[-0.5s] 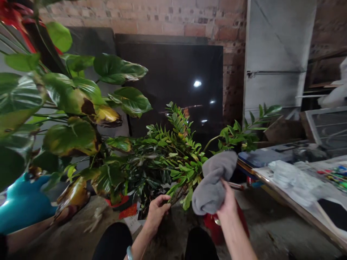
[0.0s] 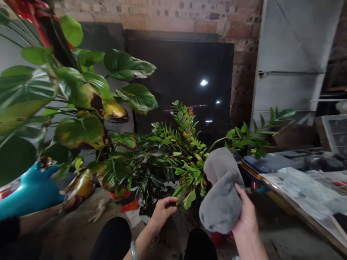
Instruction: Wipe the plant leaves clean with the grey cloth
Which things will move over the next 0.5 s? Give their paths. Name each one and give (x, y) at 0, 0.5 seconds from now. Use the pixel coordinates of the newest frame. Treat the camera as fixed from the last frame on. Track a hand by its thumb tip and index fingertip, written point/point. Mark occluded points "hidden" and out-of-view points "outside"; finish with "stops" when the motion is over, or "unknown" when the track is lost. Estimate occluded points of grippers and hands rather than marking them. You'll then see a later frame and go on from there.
left hand: (176, 208)/(178, 200) (138, 199)/(133, 198)

